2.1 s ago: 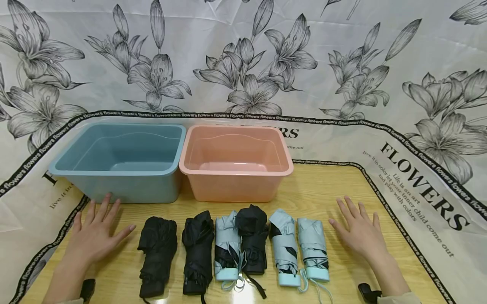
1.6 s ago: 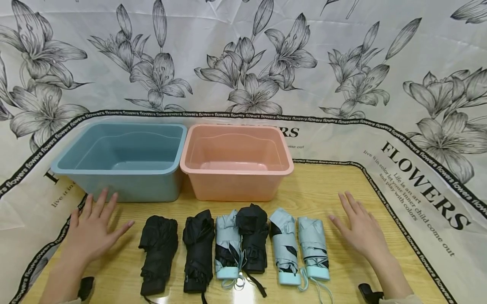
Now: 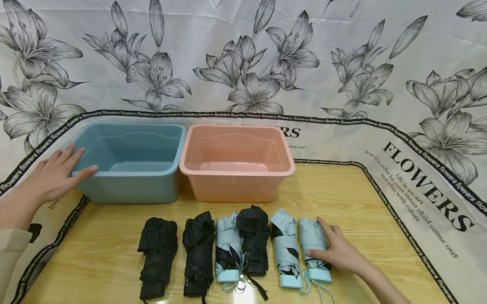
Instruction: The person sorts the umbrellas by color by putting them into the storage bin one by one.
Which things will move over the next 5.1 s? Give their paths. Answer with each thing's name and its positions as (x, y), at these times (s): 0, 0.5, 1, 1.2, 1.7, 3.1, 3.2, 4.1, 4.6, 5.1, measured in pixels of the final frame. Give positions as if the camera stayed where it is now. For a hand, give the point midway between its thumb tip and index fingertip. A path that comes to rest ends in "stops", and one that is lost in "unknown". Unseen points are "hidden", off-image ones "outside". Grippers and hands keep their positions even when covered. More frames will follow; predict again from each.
light blue folded umbrella: (315, 249) (315, 249) (315, 247) (317, 240) (321, 206) (218, 136) (216, 142) (206, 159) (206, 161) (209, 165)
right hand: (319, 232) (319, 234) (322, 233) (325, 227) (333, 196) (225, 127) (221, 134) (216, 158) (216, 157) (217, 136)

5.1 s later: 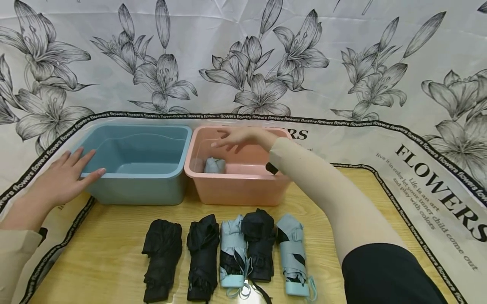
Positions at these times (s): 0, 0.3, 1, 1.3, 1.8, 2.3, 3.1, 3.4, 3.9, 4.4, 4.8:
light blue folded umbrella: (292, 254) (292, 254) (292, 254) (292, 254) (292, 254) (290, 254) (295, 253) (300, 239) (303, 181) (263, 134) (240, 138)
right hand: (222, 138) (236, 126) (305, 167) (316, 190) (303, 224) (295, 233) (298, 232) (306, 219) (316, 165) (274, 119) (251, 124)

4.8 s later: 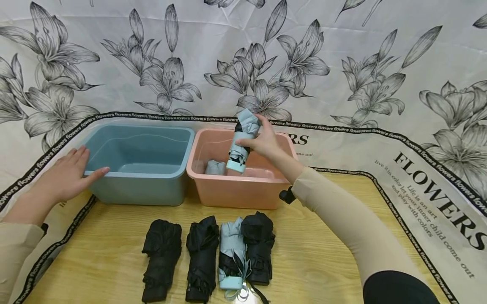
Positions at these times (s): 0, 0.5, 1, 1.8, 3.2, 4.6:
light blue folded umbrella: (243, 141) (233, 155) (232, 163) (231, 167) stops
left hand: (106, 159) (106, 158) (106, 158) (106, 158) (105, 158) (128, 184)
right hand: (254, 127) (239, 146) (241, 162) (239, 165) (279, 141) unknown

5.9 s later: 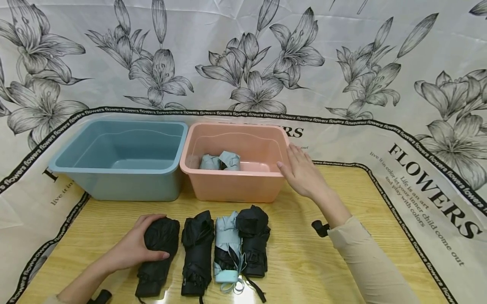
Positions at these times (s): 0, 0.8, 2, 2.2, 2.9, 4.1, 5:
black folded umbrella: (157, 255) (152, 208) (145, 135) (153, 140) (166, 153) (163, 160) (163, 160)
left hand: (177, 231) (162, 192) (152, 121) (164, 128) (180, 151) (174, 150) (165, 170)

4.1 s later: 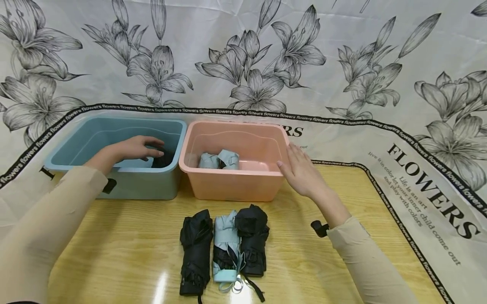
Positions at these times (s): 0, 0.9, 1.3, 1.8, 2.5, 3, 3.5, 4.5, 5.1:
black folded umbrella: (196, 252) (196, 252) (196, 252) (196, 253) (197, 254) (196, 255) (193, 250) (153, 176) (128, 123)
left hand: (173, 149) (165, 169) (187, 198) (211, 223) (216, 232) (215, 233) (210, 228) (163, 163) (137, 110)

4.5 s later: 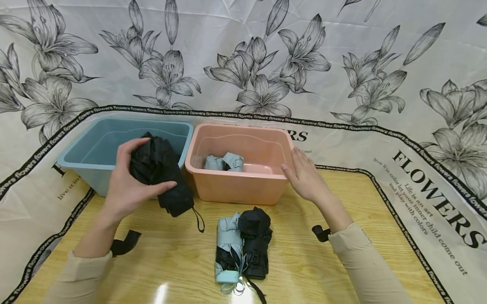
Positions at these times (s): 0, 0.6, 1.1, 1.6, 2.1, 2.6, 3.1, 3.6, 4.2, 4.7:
black folded umbrella: (161, 174) (139, 123) (141, 137) (147, 147) (153, 153) (151, 155) (148, 158) stops
left hand: (170, 162) (147, 111) (155, 127) (162, 144) (168, 151) (163, 153) (163, 152) (169, 136) (194, 173) (231, 212)

